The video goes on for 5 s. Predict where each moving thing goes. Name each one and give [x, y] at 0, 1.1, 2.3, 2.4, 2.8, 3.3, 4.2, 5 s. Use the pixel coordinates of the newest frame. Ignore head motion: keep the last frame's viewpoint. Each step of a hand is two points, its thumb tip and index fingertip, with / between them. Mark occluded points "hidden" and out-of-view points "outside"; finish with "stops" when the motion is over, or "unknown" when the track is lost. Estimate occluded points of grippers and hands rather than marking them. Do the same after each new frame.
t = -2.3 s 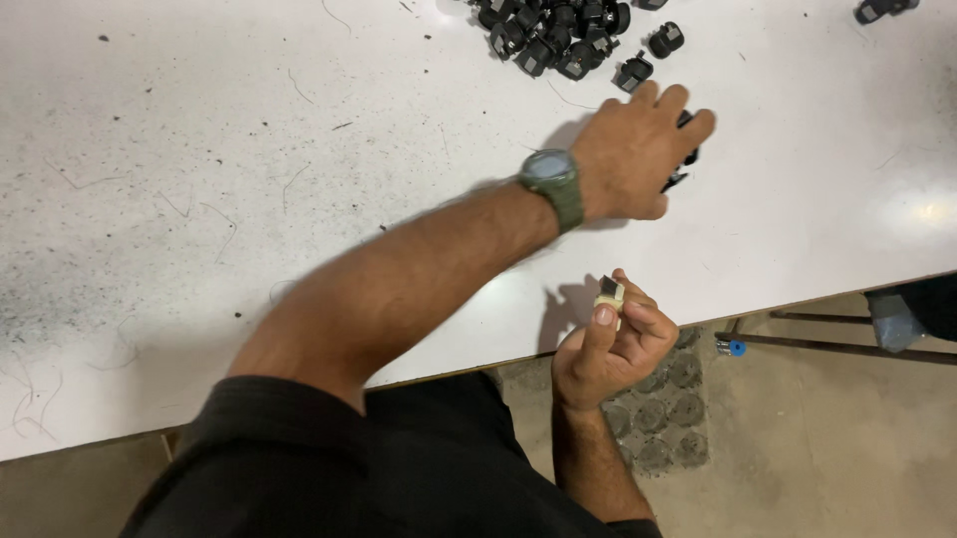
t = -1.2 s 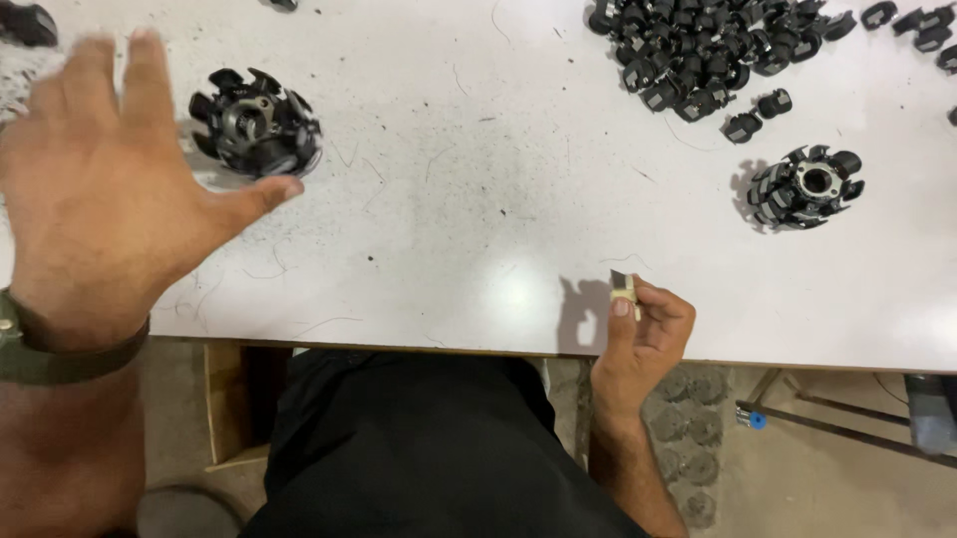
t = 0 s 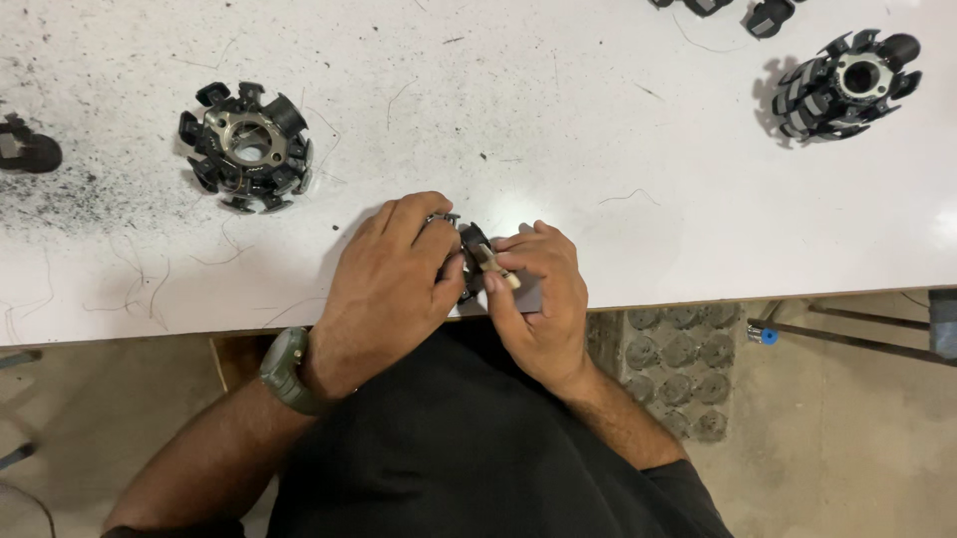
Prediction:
black stator with metal hub: [449, 257] [447, 261] [446, 258] [447, 260] [447, 265] [452, 270] [460, 273] [462, 272]
left hand: [458, 266]/[450, 244] [452, 262]/[444, 257] [438, 247]/[429, 226] [435, 249]/[433, 225] [437, 263]/[444, 245] [434, 259]/[432, 245] [444, 271]/[444, 253] [450, 273]/[449, 252]
right hand: [491, 274]/[502, 259] [478, 276]/[486, 262] [486, 262]/[496, 253] [485, 262]/[495, 253] [483, 263]/[492, 254] [477, 276]/[484, 268] [475, 278]/[484, 277] [480, 270]/[486, 269]

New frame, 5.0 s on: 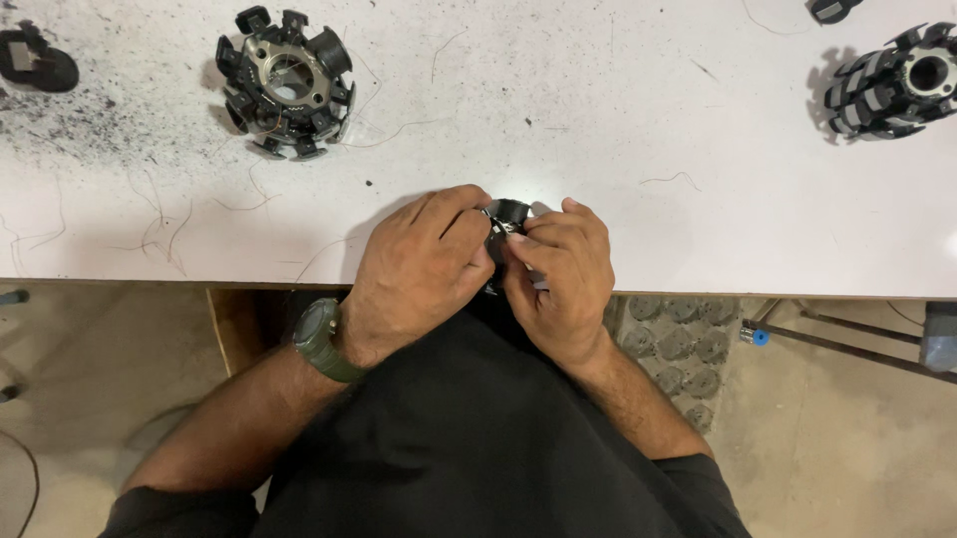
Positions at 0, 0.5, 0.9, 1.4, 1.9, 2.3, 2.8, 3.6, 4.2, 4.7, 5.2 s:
small blade with taped handle: [516, 239] [656, 176] [531, 239] [518, 221] [514, 235] [513, 236] [514, 234] [522, 236] [523, 226] stops
black stator with metal hub: [490, 244] [611, 149] stops
black stator with metal hub: [287, 75] [332, 88] [473, 215] [473, 210] [470, 215] [471, 216] [470, 219] [476, 221] stops
left hand: [477, 244]/[481, 221] [402, 134]/outside [494, 253]/[463, 185] [432, 229]/[418, 202] [472, 225]/[467, 205] [472, 230]/[473, 214] [474, 223]/[466, 216] [467, 212]/[456, 196] [468, 202]/[468, 177] [471, 204]/[468, 183] [458, 195]/[460, 184]
right hand: [507, 244]/[518, 242] [638, 180]/[659, 174] [526, 240]/[535, 233] [515, 220]/[524, 207] [505, 240]/[517, 225] [502, 236]/[510, 222] [504, 235]/[513, 225] [514, 232]/[523, 223] stops

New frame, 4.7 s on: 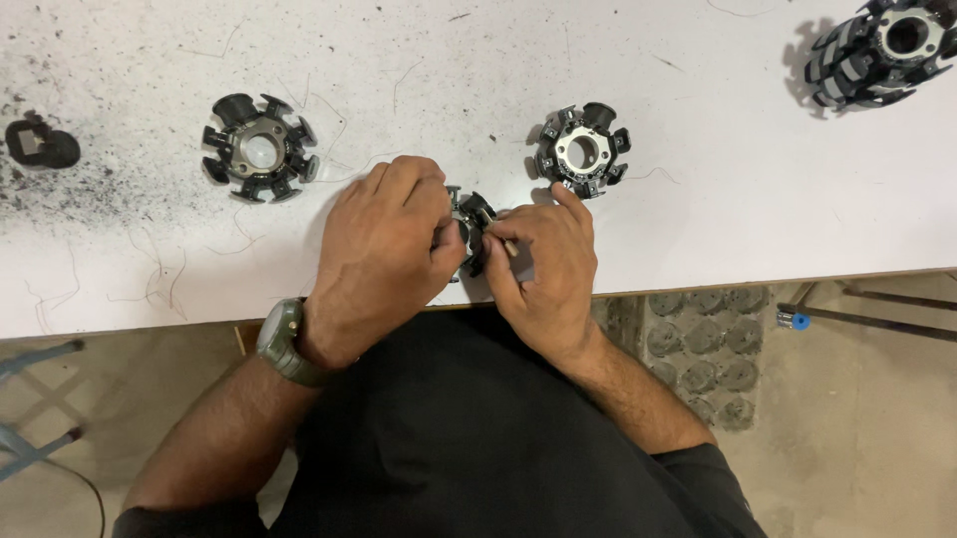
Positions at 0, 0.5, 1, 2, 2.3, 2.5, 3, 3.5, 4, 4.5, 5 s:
small blade with taped handle: [501, 235] [501, 234] [497, 240] [489, 253] [478, 238] [530, 226] [619, 176] [480, 235] [485, 252] [476, 252] [478, 248]
black stator with metal hub: [452, 233] [454, 234] [457, 240] [459, 249] [460, 249] [511, 238] [597, 176] stops
black stator with metal hub: [259, 149] [259, 149] [259, 149] [259, 149] [259, 149] [259, 149] [428, 242] [428, 240] [436, 238] stops
left hand: [449, 222]/[441, 203] [435, 215]/[435, 205] [447, 217]/[445, 204] [442, 243]/[437, 225] [442, 245]/[439, 225] [358, 190]/[298, 162] [441, 295]/[438, 183] [401, 262]/[383, 260] [443, 253]/[432, 226] [432, 241]/[423, 228] [446, 238]/[435, 234]
right hand: [491, 240]/[498, 230] [492, 239]/[499, 228] [486, 243]/[495, 235] [481, 252]/[488, 245] [483, 248]/[484, 242] [526, 231]/[533, 226] [607, 188]/[619, 180] [472, 242]/[477, 232] [473, 253]/[481, 241] [467, 252]/[469, 239] [471, 249]/[473, 237]

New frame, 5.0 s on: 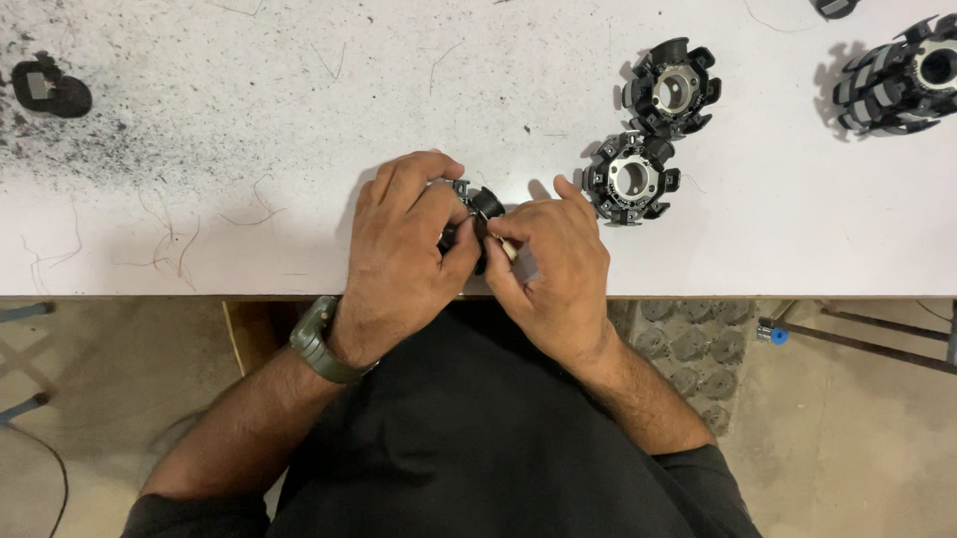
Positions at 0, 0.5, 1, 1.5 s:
small blade with taped handle: [501, 241] [502, 241] [506, 241] [526, 237]
left hand: [467, 228]/[457, 222] [459, 222]/[453, 220] [465, 227]/[460, 219] [447, 228]/[429, 212]
right hand: [492, 241]/[498, 229] [493, 242]/[498, 232] [497, 240]/[497, 230] [515, 237]/[526, 227]

